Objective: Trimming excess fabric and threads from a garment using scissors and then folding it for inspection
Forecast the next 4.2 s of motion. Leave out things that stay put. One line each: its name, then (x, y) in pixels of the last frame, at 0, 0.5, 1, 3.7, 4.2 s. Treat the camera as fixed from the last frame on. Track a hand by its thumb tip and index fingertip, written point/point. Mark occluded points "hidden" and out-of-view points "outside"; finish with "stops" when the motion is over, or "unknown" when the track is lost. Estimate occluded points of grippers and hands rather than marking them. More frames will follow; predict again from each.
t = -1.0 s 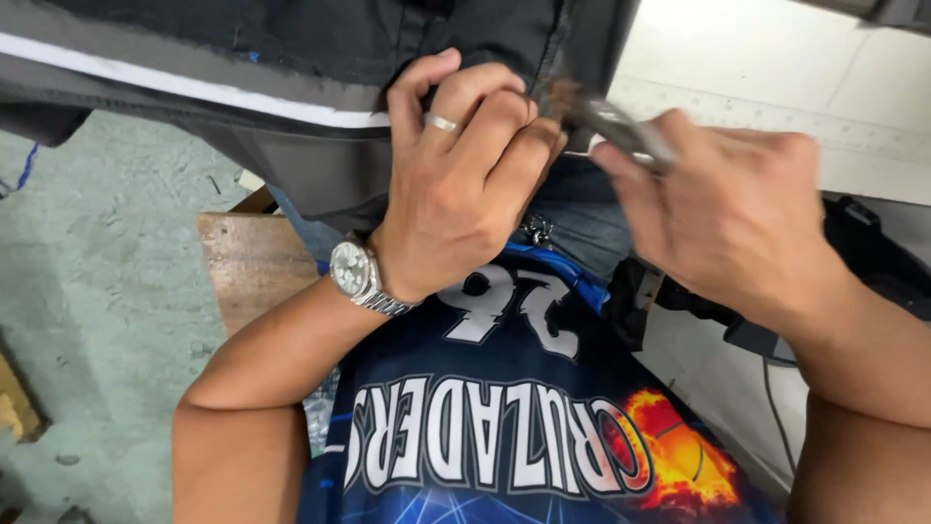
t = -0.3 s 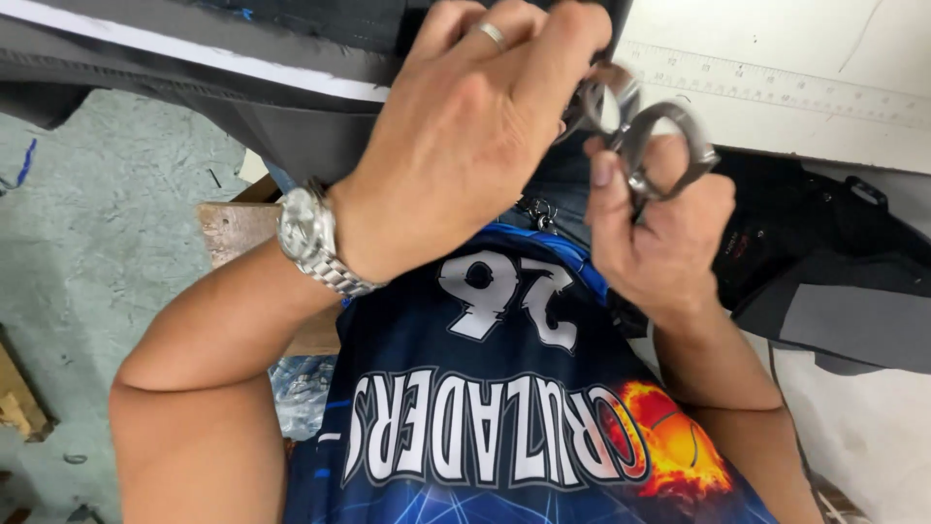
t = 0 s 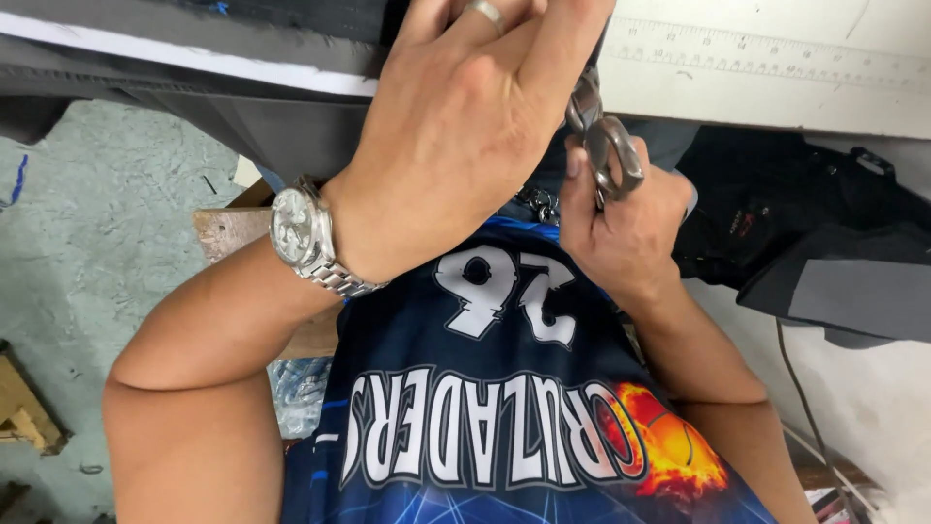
metal scissors: (596, 128) (581, 146) (581, 154) outside outside
dark gray trousers: (255, 73) (257, 76) (265, 78) (728, 427) (570, 333)
left hand: (555, 46)/outside (555, 57)/outside (545, 40)/outside (773, 342)/(683, 368) (672, 299)/(654, 252)

